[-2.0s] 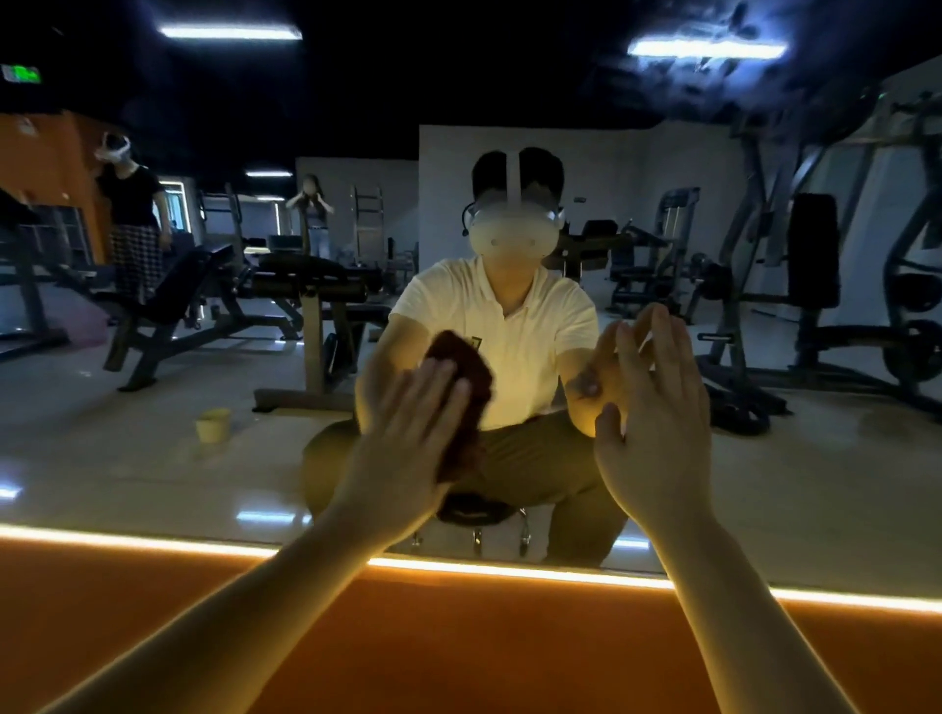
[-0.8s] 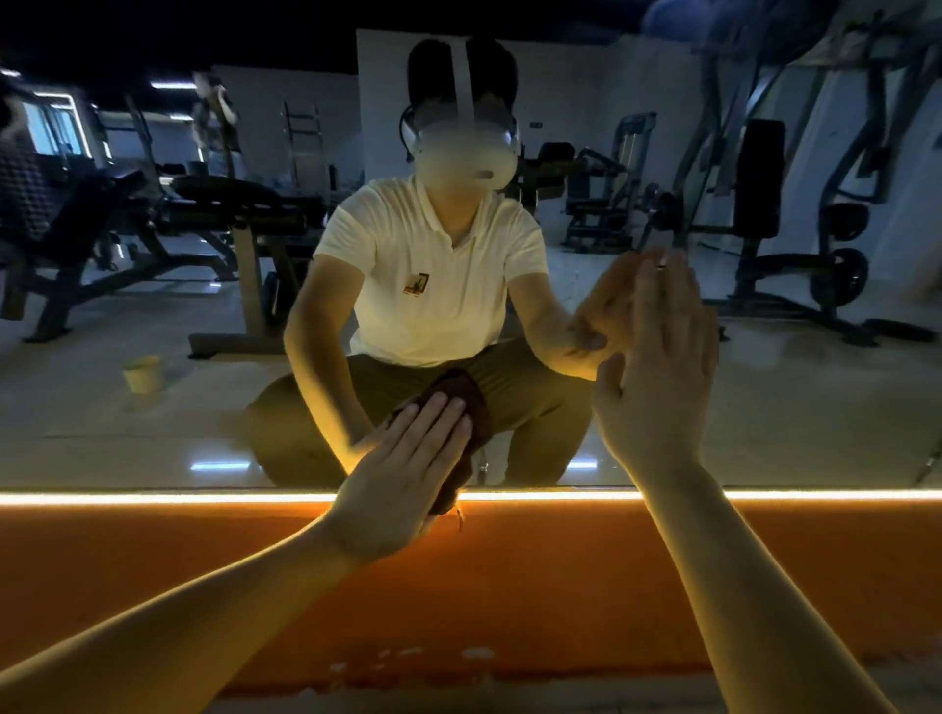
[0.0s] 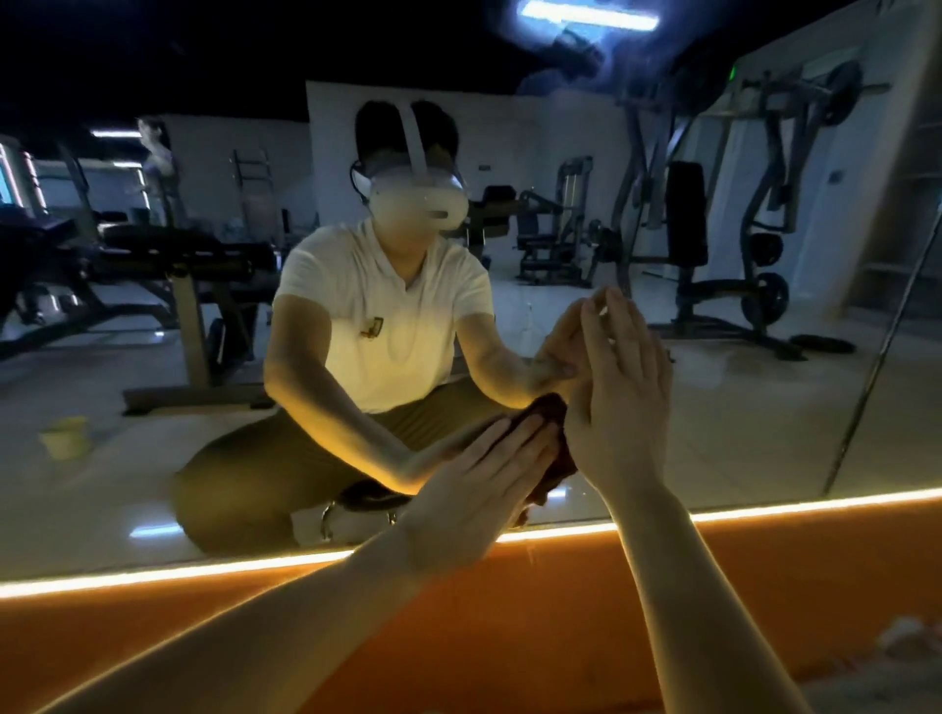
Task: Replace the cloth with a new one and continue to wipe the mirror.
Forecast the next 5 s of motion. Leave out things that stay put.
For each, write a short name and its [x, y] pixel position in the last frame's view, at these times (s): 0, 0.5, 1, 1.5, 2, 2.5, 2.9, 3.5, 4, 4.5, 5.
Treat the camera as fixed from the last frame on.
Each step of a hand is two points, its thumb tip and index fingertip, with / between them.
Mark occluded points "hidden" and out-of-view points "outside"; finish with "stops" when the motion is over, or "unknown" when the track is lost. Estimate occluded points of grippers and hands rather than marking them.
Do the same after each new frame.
dark red cloth: [511, 431] [592, 397] [417, 232] [476, 200] [482, 231] outside outside outside outside outside outside

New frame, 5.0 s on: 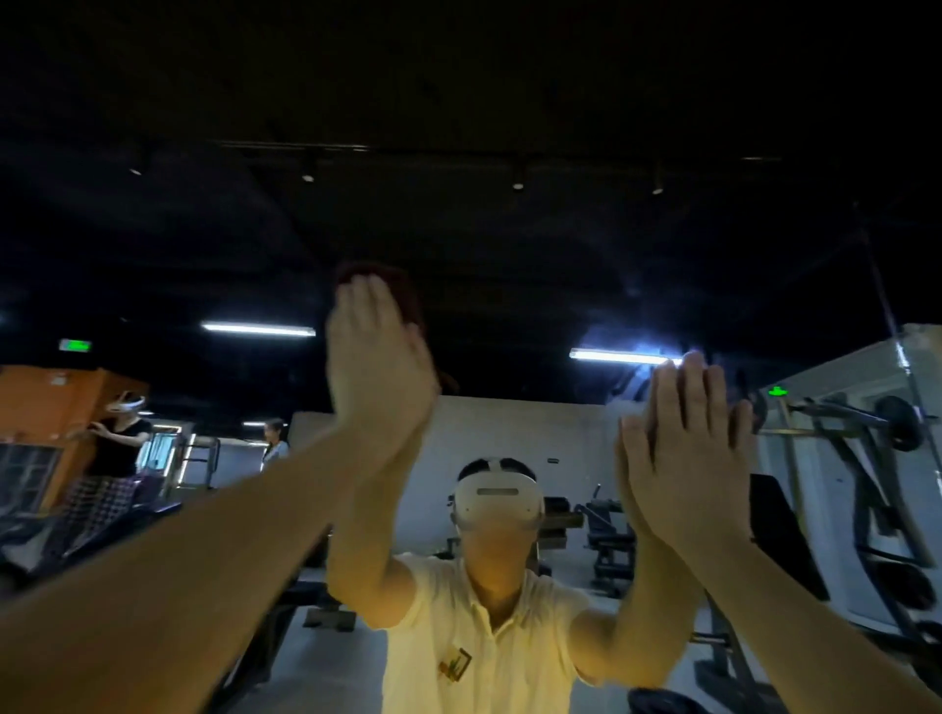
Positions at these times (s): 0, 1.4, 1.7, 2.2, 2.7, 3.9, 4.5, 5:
dark red cloth: [383, 302] [445, 463] [551, 490] [376, 607] outside hidden outside [678, 605]
left hand: [409, 324]/[372, 283] [450, 517]/[434, 444] [583, 552]/[553, 477] [377, 667]/[353, 580] outside unknown
right hand: [639, 414]/[673, 366] [663, 592]/[685, 511] [680, 630]/[687, 543] outside/[695, 652] outside unknown

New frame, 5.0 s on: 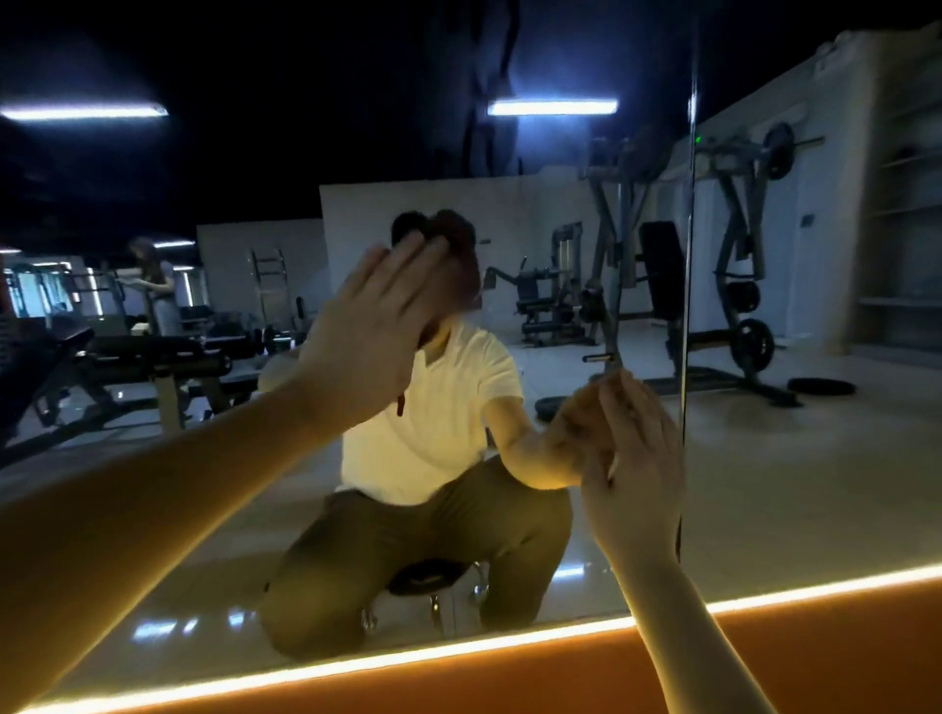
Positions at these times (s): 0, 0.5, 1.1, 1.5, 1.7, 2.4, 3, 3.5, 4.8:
dark red cloth: [446, 268] [427, 200] outside [510, 207] [456, 8] outside outside outside [685, 170]
left hand: [411, 340]/[448, 267] [382, 267]/[413, 176] [407, 58]/outside [458, 258]/[508, 184] [445, 72]/outside outside outside [364, 37]/outside [646, 166]/[677, 120]
right hand: [602, 439]/[606, 385] [538, 271]/[575, 194] [561, 274]/[566, 198] [580, 164]/[577, 101] [584, 89]/[592, 12] [579, 87]/[588, 30] [566, 108]/[588, 31] [576, 97]/[593, 31] [754, 123]/[744, 94]

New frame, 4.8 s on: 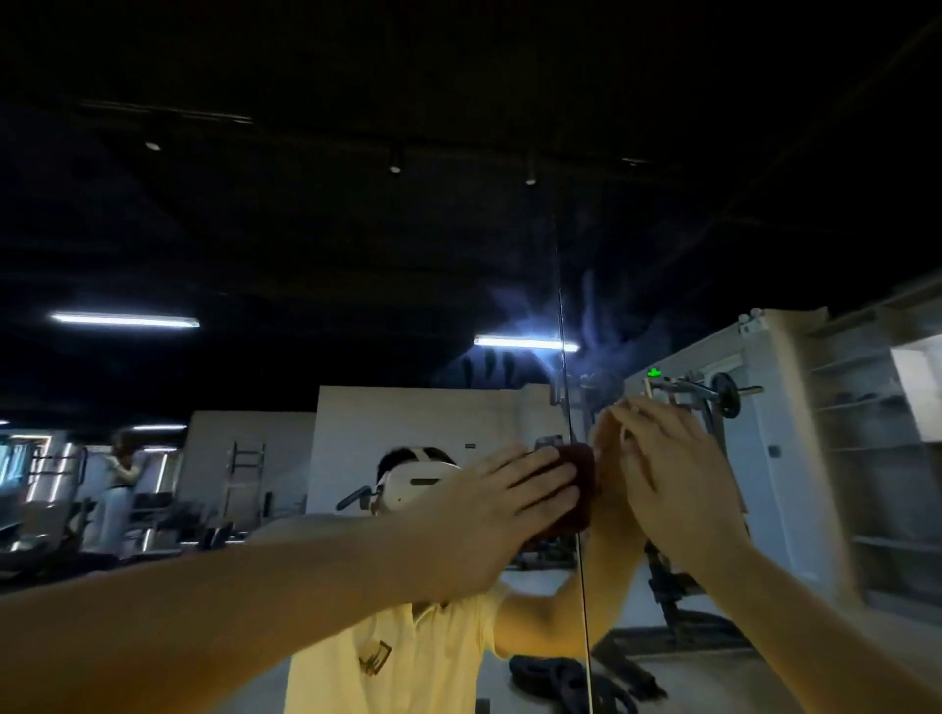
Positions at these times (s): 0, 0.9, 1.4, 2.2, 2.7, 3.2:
dark red cloth: [561, 493] [549, 369] [559, 337] [555, 431] [456, 405] outside
left hand: [523, 487]/[551, 445] [516, 398]/[561, 349] [550, 368]/[563, 316] [540, 492]/[558, 418] [477, 440]/[452, 382] outside/[558, 713]
right hand: [628, 446]/[620, 415] [628, 441]/[629, 392] [626, 443]/[626, 393] [620, 462]/[621, 402] [630, 524]/[623, 453] [628, 651]/[630, 563]

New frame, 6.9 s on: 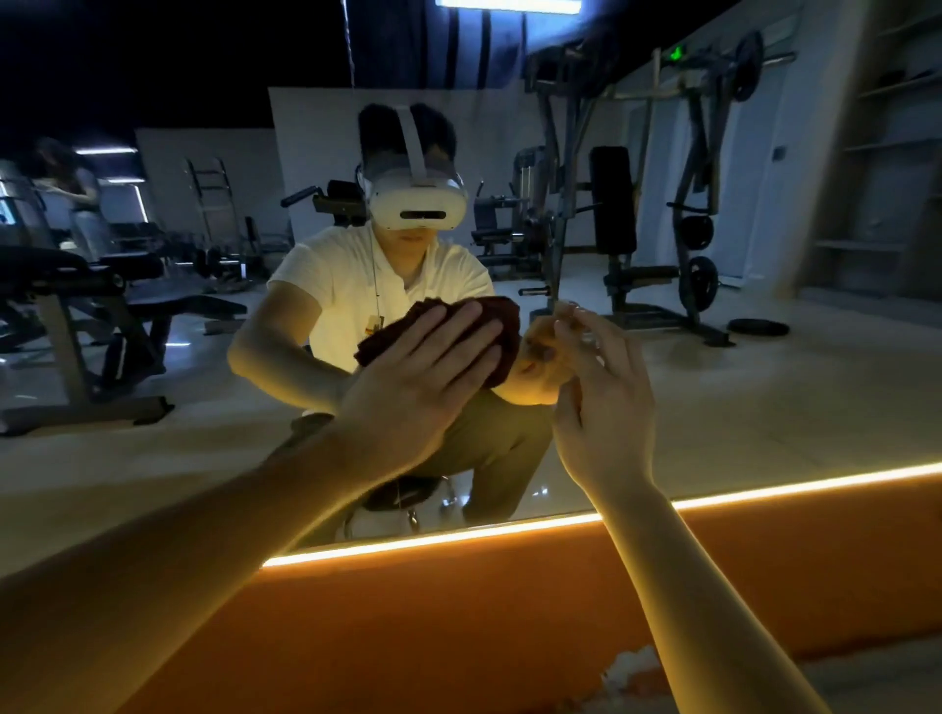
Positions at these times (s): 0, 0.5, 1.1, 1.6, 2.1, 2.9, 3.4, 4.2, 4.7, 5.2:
dark red cloth: hidden hidden [441, 5] outside [488, 6] outside outside outside outside outside

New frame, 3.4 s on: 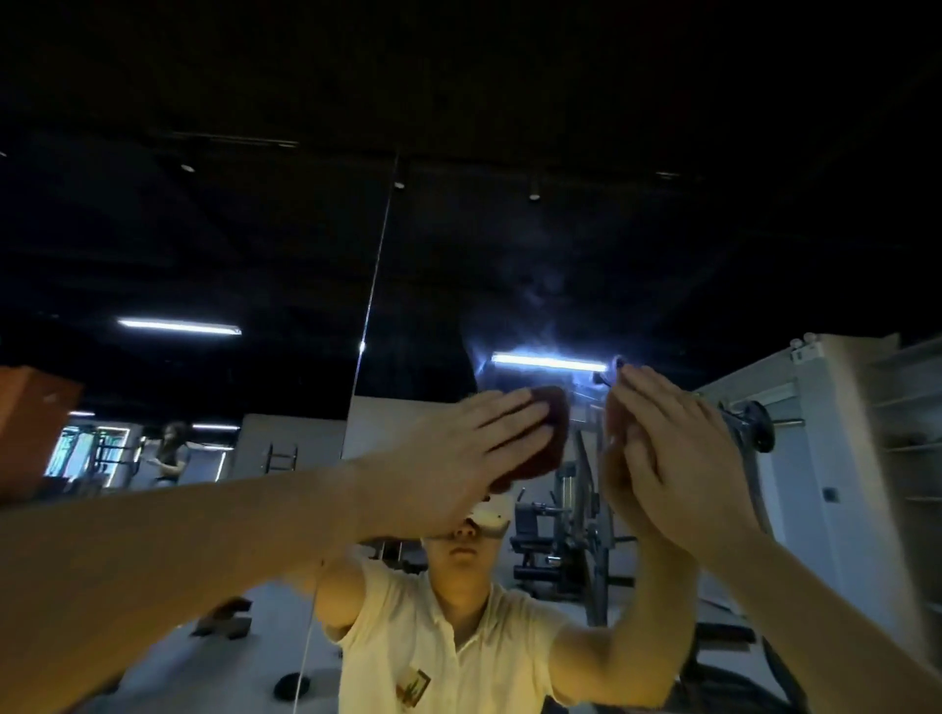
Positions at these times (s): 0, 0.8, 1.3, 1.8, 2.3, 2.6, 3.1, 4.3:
dark red cloth: [533, 437] [517, 261] [559, 390] [635, 380] [493, 376] [584, 448] [462, 440] outside
left hand: [488, 483]/[540, 426] [512, 292]/[522, 238] [525, 427]/[568, 380] [618, 425]/[637, 368] [514, 417]/[492, 354] [569, 499]/[588, 431] [479, 499]/[468, 427] outside
right hand: [630, 427]/[620, 381] [666, 429]/[681, 373] [676, 437]/[682, 381] [675, 437]/[681, 382] [678, 437]/[686, 382] [673, 439]/[685, 384] [654, 445]/[679, 390] outside/[716, 669]

